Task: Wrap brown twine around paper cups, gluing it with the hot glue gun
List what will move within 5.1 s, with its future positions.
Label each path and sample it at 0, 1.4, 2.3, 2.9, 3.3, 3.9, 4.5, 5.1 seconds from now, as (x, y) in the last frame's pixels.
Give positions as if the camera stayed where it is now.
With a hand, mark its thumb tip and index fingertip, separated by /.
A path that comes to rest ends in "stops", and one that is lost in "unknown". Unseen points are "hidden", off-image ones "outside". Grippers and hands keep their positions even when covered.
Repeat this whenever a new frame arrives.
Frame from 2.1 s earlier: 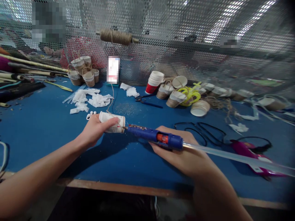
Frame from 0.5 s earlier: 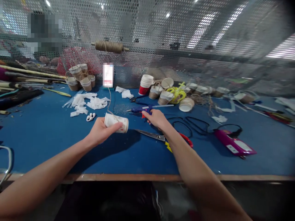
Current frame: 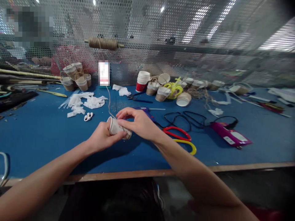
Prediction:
white printed paper cup: (118, 128) (119, 129) (119, 130) (120, 129) (120, 128) (119, 128) (113, 122) (112, 120)
brown twine strand: (110, 112) (124, 107) (123, 108) (122, 111) (121, 113) (120, 114) (119, 110) (112, 110)
left hand: (125, 133)/(120, 139) (124, 131)/(125, 127) (125, 132)/(126, 129) (126, 132)/(127, 130) (126, 134)/(127, 130) (125, 134)/(126, 129) (118, 117)/(119, 117) (119, 118)/(119, 115)
right hand: (118, 121)/(118, 120) (129, 112)/(130, 110) (129, 113)/(130, 111) (128, 116)/(128, 114) (127, 118)/(127, 116) (127, 118)/(127, 117) (132, 109)/(130, 111) (125, 122)/(124, 123)

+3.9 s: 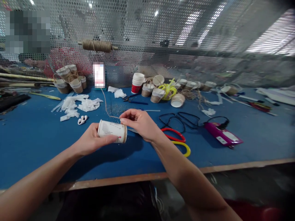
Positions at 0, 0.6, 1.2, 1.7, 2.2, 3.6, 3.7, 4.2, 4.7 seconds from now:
white printed paper cup: (112, 131) (107, 125) (106, 123) (106, 124) (105, 125) (106, 126) (106, 126) (106, 127) (107, 122)
brown twine strand: (113, 117) (113, 112) (105, 113) (105, 113) (104, 112) (104, 113) (104, 113) (104, 114) (105, 110)
left hand: (118, 137)/(119, 132) (111, 120)/(113, 119) (112, 120)/(113, 118) (113, 121)/(114, 118) (108, 118)/(111, 118) (109, 120)/(112, 120) (109, 120)/(112, 120) (110, 121)/(113, 121) (111, 120)/(113, 118)
right hand: (120, 121)/(120, 119) (125, 111)/(124, 114) (119, 124)/(118, 126) (120, 126)/(118, 127) (119, 123)/(117, 123) (119, 125)/(118, 126) (119, 126)/(117, 126) (119, 128)/(119, 129) (119, 127)/(121, 128)

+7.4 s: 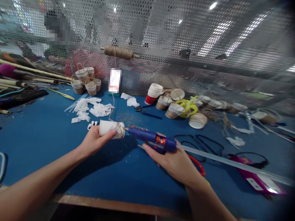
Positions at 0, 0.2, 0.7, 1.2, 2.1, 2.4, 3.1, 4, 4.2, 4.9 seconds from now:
blue hot glue gun: (153, 139) (153, 140) (152, 142) (154, 142) (157, 140) (158, 141) (158, 142) (159, 143) (160, 142) (157, 144)
left hand: (116, 132)/(117, 132) (116, 129)/(117, 129) (115, 128)/(116, 128) (116, 130)/(116, 132) (117, 139)/(120, 141) (116, 138)/(120, 138) (116, 136)/(116, 138) (116, 136)/(114, 140) (117, 139)/(118, 141) (116, 132)/(116, 135)
right hand: (144, 147)/(146, 141) (143, 147)/(145, 144) (144, 150)/(149, 152) (144, 149)/(150, 153) (146, 145)/(152, 149) (149, 147)/(152, 149) (148, 146)/(154, 152) (149, 147)/(156, 154) (150, 146)/(155, 152) (147, 149)/(155, 154)

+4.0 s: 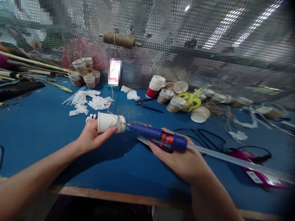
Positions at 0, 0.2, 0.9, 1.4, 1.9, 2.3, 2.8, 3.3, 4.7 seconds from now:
white printed paper cup: (112, 123) (112, 124) (111, 123) (110, 123) (112, 124) (113, 126) (113, 126) (117, 131) (118, 140)
blue hot glue gun: (160, 136) (161, 134) (158, 136) (153, 139) (159, 135) (160, 132) (155, 111) hidden hidden
brown twine strand: (108, 109) (109, 110) (109, 110) (108, 110) (109, 111) (110, 111) (110, 111) (112, 114) (127, 117)
left hand: (115, 129)/(113, 132) (116, 132)/(117, 133) (115, 125)/(115, 127) (114, 122)/(116, 123) (116, 130)/(114, 134) (117, 133)/(115, 137) (118, 129)/(119, 126) (121, 140)/(118, 142) (124, 139)/(123, 140)
right hand: (150, 140)/(156, 147) (151, 139)/(156, 145) (147, 142)/(155, 147) (148, 145)/(153, 149) (149, 140)/(156, 145) (149, 138)/(153, 140) (152, 116)/(153, 121) unknown

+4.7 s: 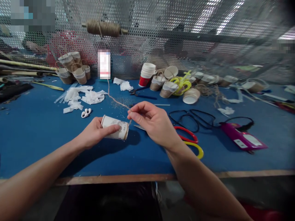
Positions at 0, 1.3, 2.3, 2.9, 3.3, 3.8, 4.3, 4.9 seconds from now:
white printed paper cup: (115, 128) (115, 128) (108, 120) (108, 119) (113, 121) (109, 121) (113, 125) (112, 124)
brown twine strand: (121, 104) (120, 107) (116, 105) (112, 104) (116, 102) (112, 105) (108, 108) (105, 107)
left hand: (120, 126)/(120, 127) (119, 135)/(115, 138) (113, 114)/(113, 115) (114, 115)/(114, 115) (118, 127)/(120, 124) (115, 115)/(116, 118) (120, 125)/(122, 126) (117, 120)/(118, 126)
right hand: (130, 113)/(131, 113) (127, 116)/(128, 117) (128, 110)/(127, 115) (119, 124)/(124, 124) (127, 115)/(128, 118) (125, 119)/(126, 121) (122, 122)/(121, 122) (129, 112)/(127, 108)

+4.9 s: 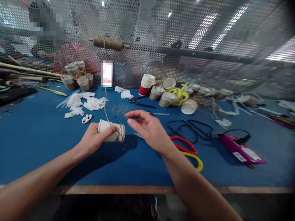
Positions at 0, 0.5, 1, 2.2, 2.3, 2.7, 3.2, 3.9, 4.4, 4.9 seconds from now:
white printed paper cup: (112, 131) (110, 129) (109, 126) (106, 122) stops
blue hot glue gun: (147, 114) (147, 117) (153, 109) (145, 133) (145, 133) (147, 134) (147, 135) (150, 134) stops
brown twine strand: (106, 114) (104, 113) (103, 111) stops
left hand: (117, 127)/(117, 133) (115, 125)/(116, 128) (112, 123)/(113, 128) (110, 117)/(112, 124) (110, 117)/(112, 124) (111, 119)/(112, 124) (111, 119)/(113, 125) (112, 123)/(113, 129) (112, 124)/(113, 130) (112, 123)/(115, 127)
right hand: (129, 120)/(127, 116) (150, 124)/(155, 124) (144, 116)/(145, 118) (140, 137)/(144, 142) (141, 138)/(144, 142) (142, 138)/(144, 141) (143, 140)/(147, 145) (145, 138)/(148, 143) (145, 139)/(148, 143) (146, 141)/(151, 146)

